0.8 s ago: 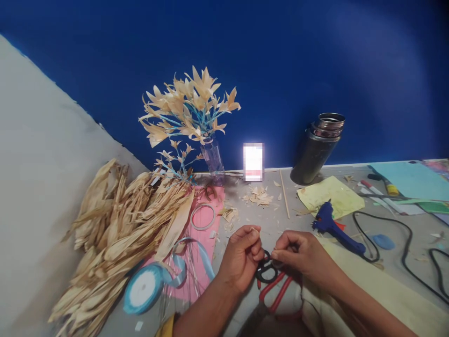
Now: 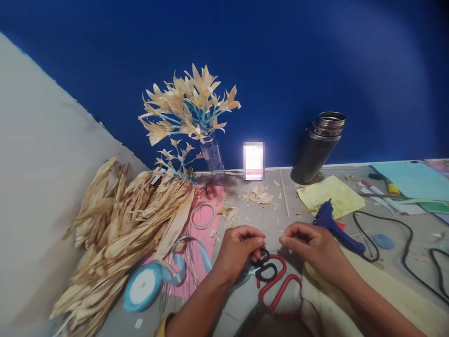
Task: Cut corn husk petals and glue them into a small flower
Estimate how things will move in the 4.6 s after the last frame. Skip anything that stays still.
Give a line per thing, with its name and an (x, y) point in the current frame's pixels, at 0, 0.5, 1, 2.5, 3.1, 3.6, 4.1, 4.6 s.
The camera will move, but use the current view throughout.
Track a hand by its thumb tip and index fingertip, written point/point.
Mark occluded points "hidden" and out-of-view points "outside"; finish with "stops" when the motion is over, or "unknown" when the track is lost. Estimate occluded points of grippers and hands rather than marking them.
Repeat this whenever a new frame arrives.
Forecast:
left hand: (266, 239)/(263, 238) (265, 236)/(265, 235) (271, 241)/(265, 233) (274, 245)/(266, 239) (277, 250)/(267, 243) (275, 246)/(276, 252) (265, 235)/(264, 240) (264, 237)/(262, 220)
right hand: (279, 238)/(286, 247) (287, 235)/(281, 226) (273, 236)/(276, 246) (271, 248)/(270, 240) (273, 250)/(271, 243) (273, 244)/(273, 238) (275, 242)/(275, 238) (280, 240)/(278, 235)

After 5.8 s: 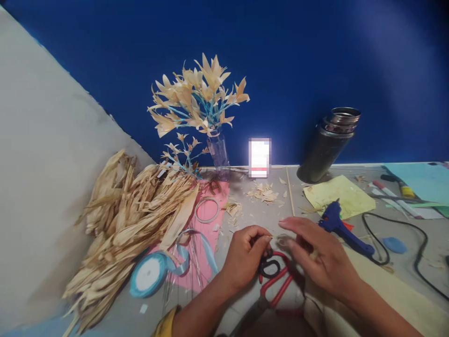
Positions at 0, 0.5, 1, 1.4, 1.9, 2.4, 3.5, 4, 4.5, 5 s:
thin corn husk strip: (269, 238) (275, 240) (277, 240) (279, 242) (276, 239) (278, 246) (277, 245) (276, 245) (278, 255) (276, 244)
left hand: (270, 238)/(274, 243) (274, 240)/(275, 248) (272, 239)/(273, 247) (277, 245)/(277, 245) (270, 234)/(273, 236) (279, 247)/(285, 245) (285, 250)/(279, 243) (277, 242)/(276, 246) (280, 247)/(273, 236) (273, 246)/(276, 239)
right hand: (289, 240)/(280, 227) (285, 240)/(280, 243) (286, 241)/(282, 245) (287, 237)/(283, 242) (287, 240)/(282, 244) (285, 242)/(284, 247) (281, 244)/(281, 253) (278, 248)/(276, 253) (281, 243)/(279, 250) (283, 241)/(284, 252)

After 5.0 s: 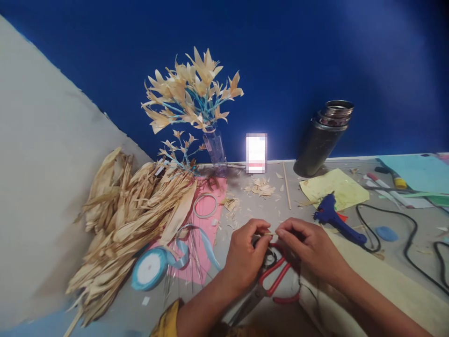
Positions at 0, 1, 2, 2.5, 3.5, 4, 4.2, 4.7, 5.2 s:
thin corn husk strip: (272, 235) (265, 233) (266, 229) (269, 235) (271, 228) (269, 231) (268, 231) (260, 233) (252, 222)
left hand: (269, 237)/(272, 231) (264, 222)/(274, 226) (268, 228)/(271, 226) (270, 231)/(262, 236) (275, 234)/(276, 225) (273, 234)/(268, 235) (274, 235)/(265, 240) (281, 241)/(274, 238) (262, 224)/(256, 227)
right hand: (279, 232)/(280, 243) (268, 236)/(269, 249) (270, 235)/(270, 244) (270, 234)/(269, 246) (271, 233)/(271, 243) (270, 235)/(272, 252) (269, 235)/(268, 251) (274, 236)/(277, 247) (272, 238)/(271, 247)

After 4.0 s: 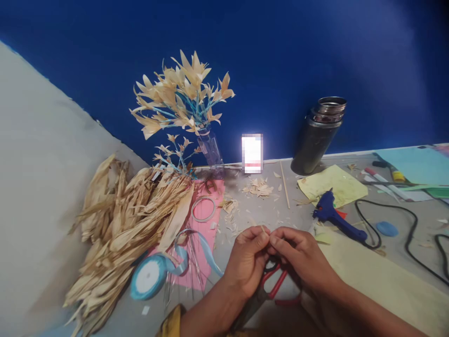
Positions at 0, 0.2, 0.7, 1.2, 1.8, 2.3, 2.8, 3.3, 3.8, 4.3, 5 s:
thin corn husk strip: (267, 233) (266, 234) (258, 235) (249, 224) (224, 232) (221, 240) (222, 243) (232, 256) (235, 243) (247, 233) (272, 240)
small black-handled scissors: (261, 261) (261, 261) (261, 261) (261, 261) (250, 261) (253, 257) (257, 253) (255, 255) (262, 240) (271, 240) (251, 232)
left hand: (271, 236)/(266, 238) (271, 238)/(263, 243) (279, 243)/(272, 240) (259, 227)/(254, 229) (228, 231)/(225, 235) (227, 244)/(223, 249) (227, 247)/(223, 250) (237, 258)/(235, 259) (239, 247)/(235, 245) (255, 232)/(256, 234) (277, 244)/(272, 243)
right hand: (269, 237)/(272, 255) (267, 238)/(267, 254) (272, 238)/(276, 250) (270, 240)/(271, 249) (272, 262)/(262, 258) (272, 254)/(265, 253) (266, 269)/(267, 256) (267, 266)/(273, 273) (281, 251)/(275, 244) (284, 254)/(280, 250) (273, 243)/(279, 245)

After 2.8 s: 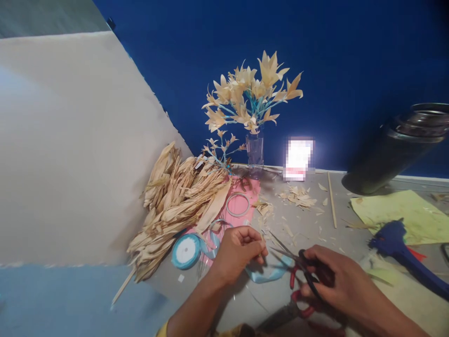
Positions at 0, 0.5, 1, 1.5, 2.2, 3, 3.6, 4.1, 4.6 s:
thin corn husk strip: (262, 240) (271, 256) (278, 243) (294, 238) (326, 253) (283, 231) (307, 252) (316, 259) (313, 257)
small black-handled scissors: (297, 261) (295, 262) (300, 250) (312, 253) (292, 238) stops
left hand: (268, 245)/(263, 247) (277, 259)/(274, 260) (284, 249)/(277, 245) (305, 239)/(304, 241) (335, 259)/(323, 256) (292, 231)/(284, 238) (308, 246)/(301, 256) (320, 259)/(312, 270) (319, 261)/(308, 266)
right hand: (303, 281)/(304, 268) (304, 279)/(310, 289) (320, 269)/(313, 260) (325, 274)/(321, 267) (328, 257)/(332, 261) (334, 241)/(332, 247) (317, 250)/(315, 252) (320, 261)/(323, 269) (316, 258)/(314, 260)

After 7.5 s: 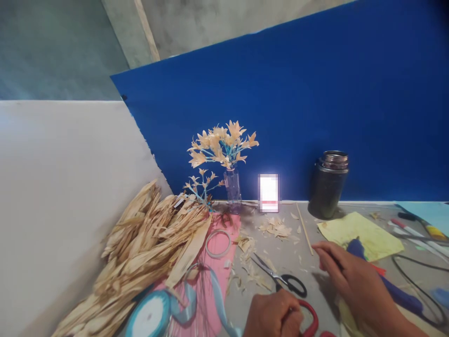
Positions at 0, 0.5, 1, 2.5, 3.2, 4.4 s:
thin corn husk strip: hidden hidden hidden (313, 327) hidden (276, 270)
right hand: (316, 252)/(312, 254) (319, 247)/(312, 251) (325, 244)/(328, 260) (317, 247)/(316, 256) (307, 260)/(309, 270) (336, 240)/(341, 252)

